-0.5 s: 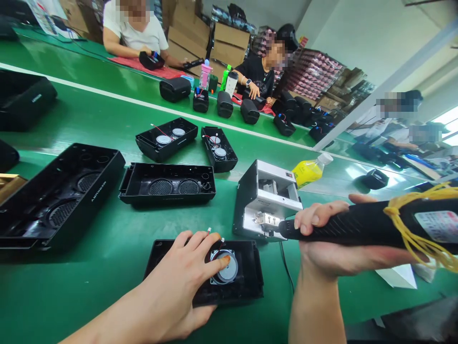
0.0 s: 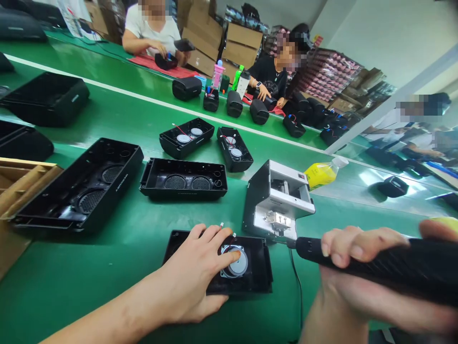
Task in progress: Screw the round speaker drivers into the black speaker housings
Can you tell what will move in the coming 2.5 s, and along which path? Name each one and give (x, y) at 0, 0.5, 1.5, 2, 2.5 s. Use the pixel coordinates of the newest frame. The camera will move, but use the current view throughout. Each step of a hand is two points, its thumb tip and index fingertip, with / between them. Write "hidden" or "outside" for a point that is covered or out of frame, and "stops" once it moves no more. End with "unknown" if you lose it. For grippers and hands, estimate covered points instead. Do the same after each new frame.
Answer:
black electric screwdriver: (390, 263) (312, 312) (284, 302) (302, 304) (321, 306)
left hand: (227, 297)/(240, 258) (215, 299)/(231, 255) (216, 298)/(230, 255) (216, 298)/(229, 258) (218, 299)/(233, 259)
right hand: outside/(395, 236) (356, 332)/outside (300, 276)/(273, 316) unknown

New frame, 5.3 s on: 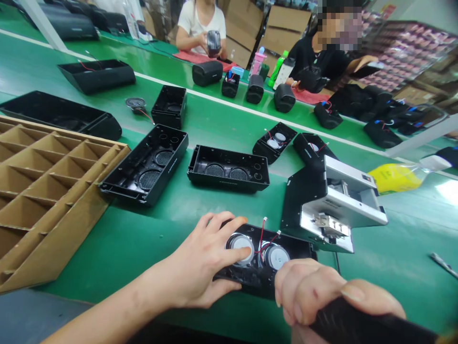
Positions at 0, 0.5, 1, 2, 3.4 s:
black electric screwdriver: (351, 323) (329, 317) (419, 313) outside hidden
left hand: (236, 281)/(250, 256) (238, 284)/(249, 258) (228, 266)/(249, 252) (225, 261)/(247, 250) (226, 285)/(239, 247)
right hand: (368, 318)/(309, 327) (345, 292)/(301, 326) unknown

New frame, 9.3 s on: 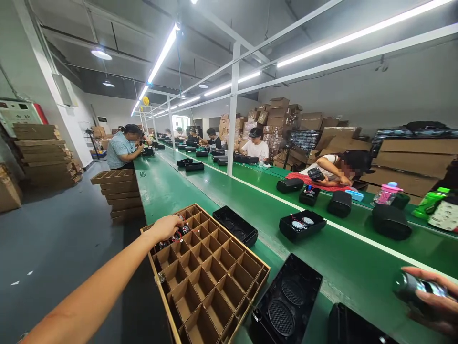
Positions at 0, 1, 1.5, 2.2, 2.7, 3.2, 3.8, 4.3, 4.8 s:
round speaker driver: (179, 229) hidden hidden outside outside outside outside outside outside

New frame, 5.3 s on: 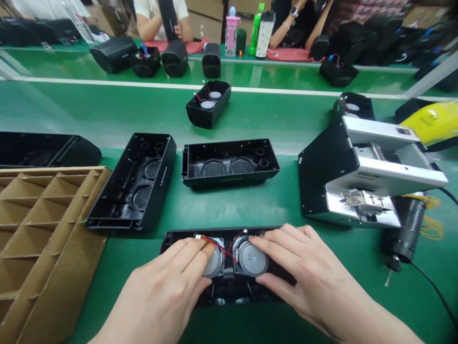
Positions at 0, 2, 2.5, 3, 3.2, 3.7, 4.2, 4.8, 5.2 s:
black electric screwdriver: (405, 228) hidden hidden hidden hidden hidden outside outside outside
black speaker housing: (225, 266) (226, 261) (225, 255) (240, 254) (243, 255) (248, 260) stops
round speaker driver: (250, 256) (252, 256) (253, 254) (273, 255) (274, 255) (276, 256) stops
round speaker driver: (212, 258) hidden (249, 249) stops
left hand: (204, 266)/(214, 251) (242, 262)/(256, 240) (227, 269)/(260, 251) (241, 271)/(284, 252) (241, 274)/(281, 254) (247, 278)/(281, 252) (253, 276)/(282, 253) stops

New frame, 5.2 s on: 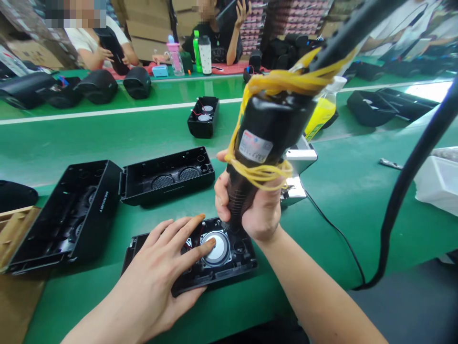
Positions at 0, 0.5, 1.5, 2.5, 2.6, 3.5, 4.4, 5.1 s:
black electric screwdriver: (256, 153) (237, 178) hidden hidden hidden (257, 175) (257, 181) (239, 186)
black speaker housing: (190, 258) (187, 259) (199, 250) (209, 252) (209, 253) (207, 257) stops
left hand: (195, 271)/(215, 246) (189, 273)/(213, 244) (193, 274)/(218, 251) (196, 287)/(216, 253) (196, 285)/(216, 251) (199, 238)/(208, 235) (209, 236)/(206, 244) (209, 239)/(210, 240)
right hand: (270, 176)/(225, 183) (248, 206)/(209, 191) unknown

